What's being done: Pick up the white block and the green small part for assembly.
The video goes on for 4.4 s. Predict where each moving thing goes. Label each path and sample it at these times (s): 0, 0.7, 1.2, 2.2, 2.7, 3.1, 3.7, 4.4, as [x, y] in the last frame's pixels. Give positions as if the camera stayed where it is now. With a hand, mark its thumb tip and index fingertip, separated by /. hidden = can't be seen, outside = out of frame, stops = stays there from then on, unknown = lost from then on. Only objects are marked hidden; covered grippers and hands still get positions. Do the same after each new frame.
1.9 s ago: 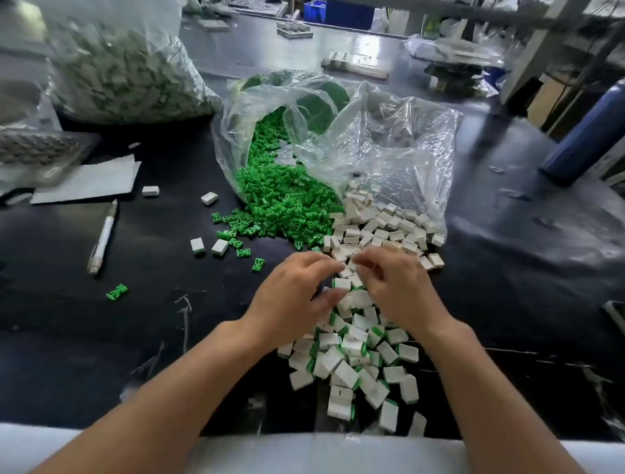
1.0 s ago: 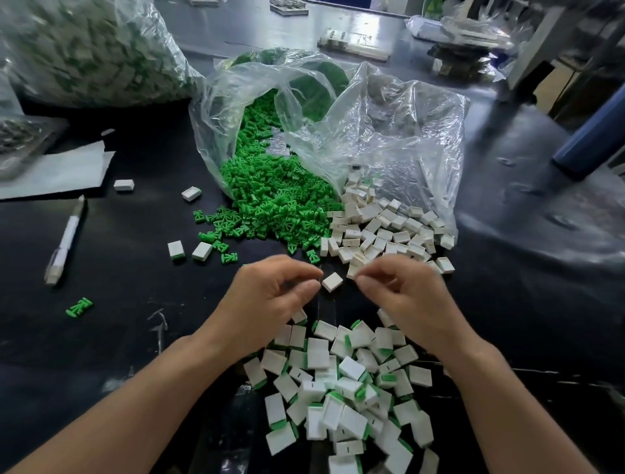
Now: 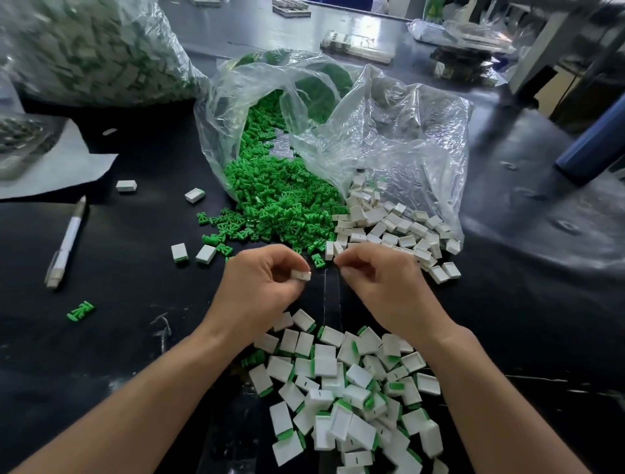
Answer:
white plastic block: [301, 276] [316, 277] [314, 282] [326, 283] [327, 290] [326, 290] [326, 315] [331, 281]
small green plastic insert: [317, 261] [351, 268] [335, 281] [340, 277] [339, 291] [336, 290] [335, 317] [343, 278]
left hand: [309, 276]/[315, 273] [327, 286]/[330, 277] [327, 288]/[326, 282] [335, 294]/[342, 280] [335, 297]/[340, 293] [338, 297]/[339, 294] [338, 319]/[338, 321] [341, 298]/[345, 286]
right hand: [339, 264]/[327, 259] [354, 255]/[344, 270] [338, 279]/[329, 275] [338, 273]/[337, 269] [338, 280]/[338, 293] [338, 279]/[343, 302] [332, 306]/[349, 331] [368, 262]/[343, 295]

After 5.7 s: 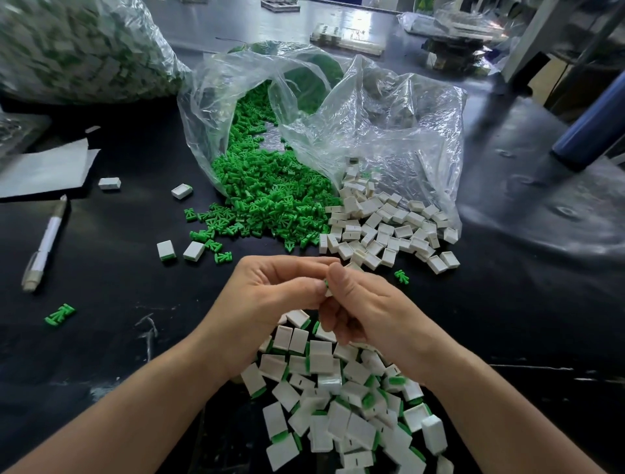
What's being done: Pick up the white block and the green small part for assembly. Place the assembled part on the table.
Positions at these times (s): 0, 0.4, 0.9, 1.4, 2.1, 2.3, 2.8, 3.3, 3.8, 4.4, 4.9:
white plastic block: [327, 288] [326, 289] [326, 290] [325, 290] [331, 356] [332, 377] stops
small green plastic insert: hidden hidden hidden [330, 278] [336, 342] [338, 362] stops
white plastic block: hidden hidden hidden hidden [354, 272] [353, 270] [330, 277] [291, 261] [284, 255] [293, 262] [310, 274]
small green plastic insert: hidden hidden hidden hidden hidden hidden hidden hidden [326, 252] [322, 254] [328, 271]
left hand: [329, 289]/[348, 277] [332, 292]/[352, 278] [329, 291]/[350, 276] [340, 292]/[344, 272] [351, 322]/[344, 332] [349, 317]/[341, 325] [322, 278]/[320, 254] [287, 265]/[300, 253] [279, 258]/[292, 246] [295, 268]/[296, 257] [320, 282]/[316, 271]
right hand: [332, 268]/[305, 307] [322, 262]/[299, 287] [323, 257]/[289, 270] [348, 245]/[322, 312] [354, 253]/[346, 259] [351, 265]/[343, 249] [327, 286]/[328, 268] [316, 247]/[304, 209] [321, 253]/[308, 246] [309, 251]/[303, 243] [328, 265]/[332, 261]

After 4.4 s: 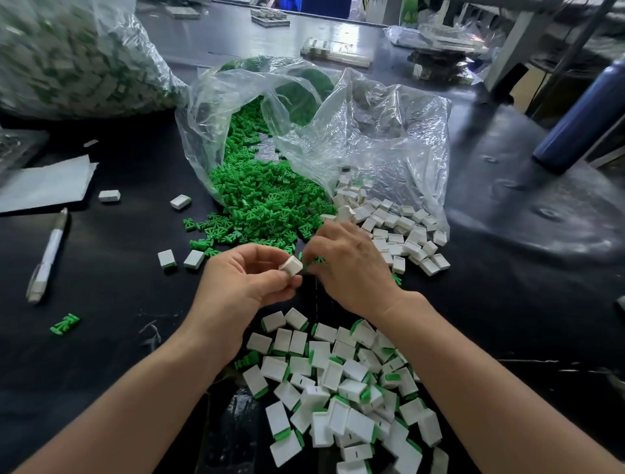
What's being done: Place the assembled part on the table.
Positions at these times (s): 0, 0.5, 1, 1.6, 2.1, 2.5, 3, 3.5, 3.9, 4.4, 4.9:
white plastic block: [291, 267] [307, 278] [306, 286] [307, 287] [311, 287] [313, 305] [322, 287] [323, 284] [320, 293] hidden hidden
small green plastic insert: [318, 259] [325, 275] [319, 283] [318, 285] [317, 284] [322, 284] [329, 284] [327, 278] [320, 287] hidden hidden
left hand: [292, 272]/[293, 262] [317, 285]/[313, 274] [312, 290]/[313, 283] [313, 291]/[311, 283] [320, 297]/[320, 293] [318, 307]/[322, 310] [329, 295]/[334, 290] [327, 289]/[336, 281] [318, 291]/[333, 289] [322, 289]/[338, 277] [316, 286]/[336, 274]
right hand: [305, 256]/[300, 249] [324, 269]/[328, 265] [317, 278]/[320, 275] [315, 277]/[319, 275] [317, 277]/[322, 300] [318, 299]/[327, 313] [330, 254]/[293, 311] [330, 257]/[305, 311] [321, 268]/[300, 314] [310, 266]/[277, 272] [311, 259]/[279, 270]

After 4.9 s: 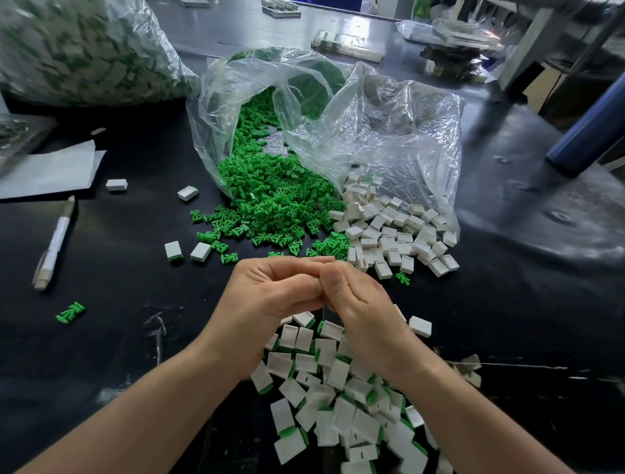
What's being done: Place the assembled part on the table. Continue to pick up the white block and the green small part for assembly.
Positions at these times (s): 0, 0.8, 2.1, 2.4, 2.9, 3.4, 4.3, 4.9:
white plastic block: hidden [319, 272] [358, 351] stops
small green plastic insert: hidden [321, 260] [360, 339] stops
small green plastic insert: hidden hidden [341, 260] [341, 260] [342, 258] [353, 266] [333, 280] [327, 281]
left hand: [325, 284]/[346, 273] [319, 271]/[327, 263] [310, 269]/[315, 269] [309, 270]/[314, 269] [312, 273]/[316, 268] [322, 281]/[325, 277] stops
right hand: [322, 256]/[288, 266] [355, 235]/[335, 282] [336, 264]/[332, 245] [337, 263]/[334, 239] [345, 251]/[339, 248] [348, 234]/[359, 267] [329, 269]/[308, 269] [325, 270]/[318, 272]

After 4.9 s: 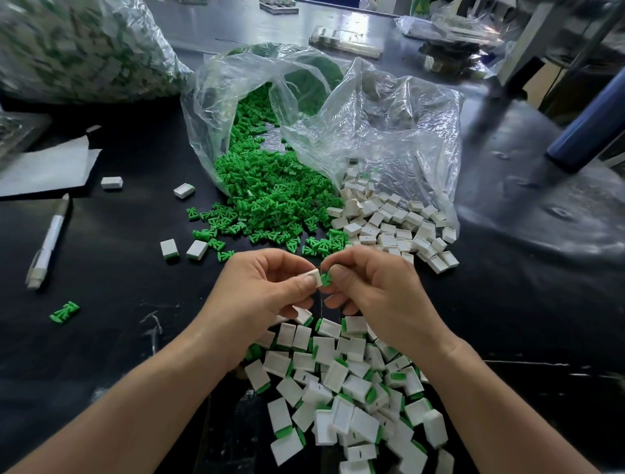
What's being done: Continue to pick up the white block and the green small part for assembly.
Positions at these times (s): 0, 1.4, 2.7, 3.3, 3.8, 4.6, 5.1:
white plastic block: [312, 279] [324, 277] [329, 282] [326, 285] [323, 288] [326, 294] [334, 356]
left hand: [321, 276]/[320, 276] [332, 286]/[334, 280] [339, 284]/[349, 273] [327, 291]/[346, 294] [319, 287]/[341, 284] [333, 284]/[338, 286] [328, 270]/[337, 285]
right hand: [323, 267]/[316, 269] [327, 260]/[337, 293] [333, 252]/[308, 306] [321, 266]/[290, 286] [324, 254]/[286, 290] [362, 244]/[358, 229] [346, 259]/[344, 237]

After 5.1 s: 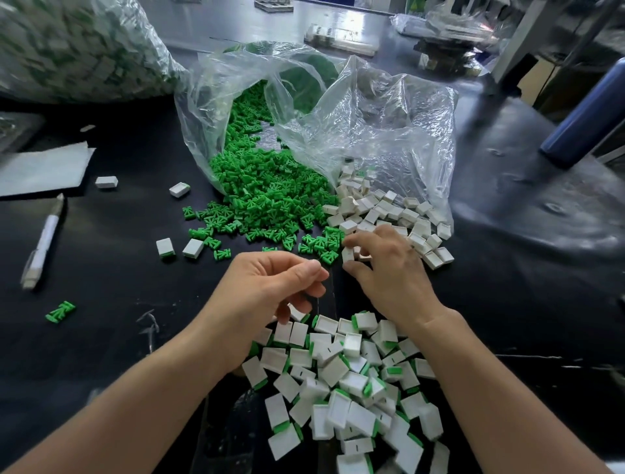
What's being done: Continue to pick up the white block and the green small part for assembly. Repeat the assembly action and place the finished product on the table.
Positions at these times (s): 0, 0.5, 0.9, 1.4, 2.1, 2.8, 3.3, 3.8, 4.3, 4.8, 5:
white plastic block: [348, 255] [310, 264] [301, 263] [305, 270] [303, 268] [308, 276] [305, 272] [310, 283] [314, 273] [312, 277] [316, 263]
small green plastic insert: hidden hidden hidden [333, 264] [336, 252] [318, 273] [319, 272] [321, 282] [326, 273] [326, 277] [330, 254]
left hand: [323, 267]/[332, 281] [310, 268]/[312, 261] [310, 267]/[301, 255] [314, 273]/[310, 260] [313, 275]/[312, 262] [322, 284]/[321, 269] [318, 278]/[319, 269] [318, 289]/[322, 292] [326, 284]/[327, 279] [330, 283]/[330, 281] [328, 272]/[328, 259]
right hand: [342, 256]/[340, 234] [306, 278]/[306, 252] [313, 267]/[308, 246] [315, 264]/[326, 247] [339, 249]/[333, 248] [315, 269]/[315, 268] [317, 269]/[318, 284] [324, 277]/[332, 294] [325, 264]/[329, 286] [321, 255]/[330, 290] [344, 241]/[313, 291]

